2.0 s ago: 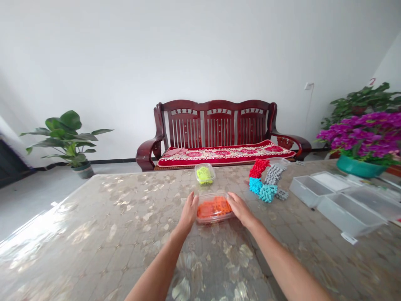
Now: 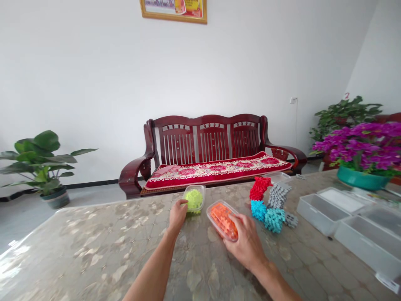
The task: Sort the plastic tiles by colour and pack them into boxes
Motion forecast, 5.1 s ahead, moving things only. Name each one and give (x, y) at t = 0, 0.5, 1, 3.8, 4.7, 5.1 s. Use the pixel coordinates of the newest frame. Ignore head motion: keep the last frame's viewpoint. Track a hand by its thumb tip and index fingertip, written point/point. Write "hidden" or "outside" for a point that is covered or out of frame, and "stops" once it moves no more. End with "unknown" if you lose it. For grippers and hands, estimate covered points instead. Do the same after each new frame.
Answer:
clear box of orange tiles: (223, 220) (225, 196) (229, 196) stops
clear box of lime green tiles: (194, 199) (202, 201) (206, 198) stops
clear plastic box: (281, 180) (281, 180) (281, 180) (293, 166) (227, 241) (238, 240)
clear plastic lid: (281, 176) (281, 176) (281, 176) (295, 161) (227, 235) (237, 236)
left hand: (185, 206)/(187, 203) (197, 207)/(191, 200) (196, 206)/(191, 199) unknown
right hand: (229, 236)/(228, 216) (221, 211)/(227, 197) (237, 219)/(235, 201) (295, 173)/(294, 173) (223, 280)/(221, 260) (222, 265)/(224, 262)

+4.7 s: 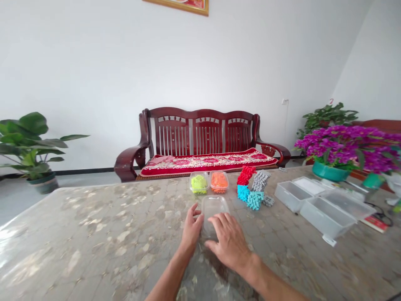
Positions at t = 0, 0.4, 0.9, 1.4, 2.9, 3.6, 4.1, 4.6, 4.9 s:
clear plastic box: (215, 214) (224, 214) (225, 215) (217, 219) (203, 213) (208, 213) (214, 213) stops
clear plastic lid: (215, 209) (224, 210) (224, 211) (222, 201) (241, 226) (273, 229) (284, 230) stops
left hand: (204, 212)/(198, 204) (210, 222)/(207, 216) (214, 223)/(209, 217) (210, 223)/(206, 215) (194, 211)/(192, 209) (200, 211)/(196, 207) (205, 212)/(200, 205) stops
right hand: (209, 239)/(209, 224) (210, 229)/(211, 226) (217, 222)/(216, 231) (231, 211)/(230, 215) (251, 238)/(241, 225) (286, 231)/(273, 222) (254, 201)/(256, 186) (258, 202)/(253, 191) (261, 200)/(253, 194)

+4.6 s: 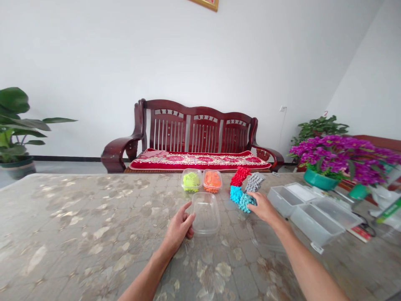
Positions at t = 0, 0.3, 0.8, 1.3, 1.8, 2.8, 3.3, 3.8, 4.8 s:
teal triangular tile: hidden hidden hidden hidden (237, 206) (228, 211) stops
stack of teal square tiles: (246, 202) (246, 202) (246, 202) (246, 202) (246, 202) (245, 202) (211, 204) (200, 211) (201, 213)
right hand: (250, 205)/(246, 194) (253, 204)/(246, 197) (237, 222)/(227, 215) (243, 203)/(246, 190) (235, 214)/(232, 197) (248, 206)/(245, 194) (214, 211)/(208, 193) (208, 214)/(202, 206) (246, 210)/(244, 198)

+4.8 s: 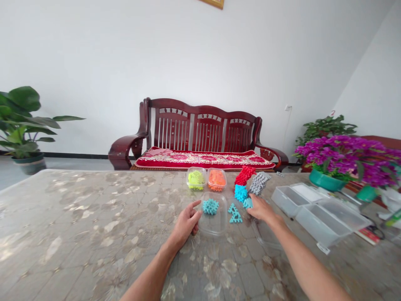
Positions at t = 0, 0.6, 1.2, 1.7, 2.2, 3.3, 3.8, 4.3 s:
clear plastic box: (212, 215) (211, 214) (213, 216) (207, 212) (201, 214) (203, 212) stops
stack of teal square tiles: (248, 202) (224, 203) (208, 223) (195, 213) stops
bright blue triangular tile: hidden hidden hidden hidden (239, 191) (223, 214) stops
left hand: (202, 211)/(201, 203) (202, 210)/(201, 203) (204, 214)/(201, 202) (187, 197)/(180, 191) (184, 199)/(177, 189) (194, 225)/(189, 195) stops
right hand: (251, 209)/(249, 197) (226, 212)/(223, 192) (214, 221)/(208, 216) (224, 203)/(220, 201) (233, 196)/(231, 190) (241, 196)/(240, 184) (242, 197)/(243, 187) (242, 197)/(242, 193)

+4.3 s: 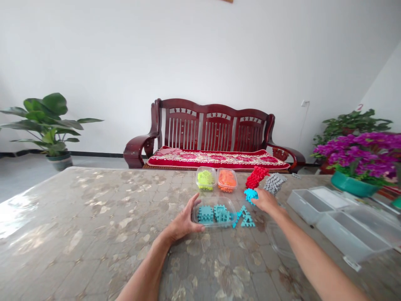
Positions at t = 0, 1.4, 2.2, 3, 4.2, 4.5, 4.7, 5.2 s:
stack of bright blue square tiles: (251, 195) (206, 213) stops
bright blue square tile: hidden hidden (220, 204) (214, 211) (223, 215) stops
small stack of bright blue tiles: hidden (253, 199) (253, 199) (253, 199) (251, 195) (252, 198) (252, 198) (234, 196)
left hand: (205, 229)/(198, 194) (206, 230)/(199, 195) (206, 230)/(202, 198) (206, 229)/(204, 201) (206, 228)/(206, 206) (206, 228)/(206, 206) (206, 226)/(202, 198) (206, 226)/(200, 194)
right hand: (255, 199)/(254, 195) (214, 218)/(205, 207) (227, 212)/(217, 199) (210, 216)/(205, 208) (245, 193)/(243, 188) (251, 201)/(254, 195) (253, 203)/(254, 198) (234, 204)/(230, 189)

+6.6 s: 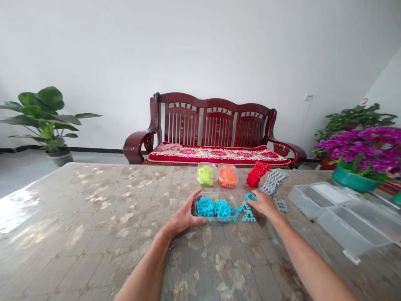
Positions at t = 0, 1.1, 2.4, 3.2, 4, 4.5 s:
teal triangular tile: (249, 216) (249, 216) (249, 216) (249, 216) (249, 216) (250, 224)
teal triangular tile: (245, 207) hidden (244, 210) (238, 198) (212, 204) (212, 204)
bright blue open-frame tile: (251, 197) (222, 206) stops
left hand: (207, 221)/(201, 190) (207, 221)/(201, 190) (207, 220)/(201, 191) (207, 221)/(201, 190) (207, 221)/(208, 201) (207, 222)/(207, 202)
right hand: (250, 200)/(251, 192) (224, 206)/(218, 203) (256, 219)/(240, 207) (249, 204)/(240, 196) (252, 216)/(247, 207) (258, 228)/(249, 223)

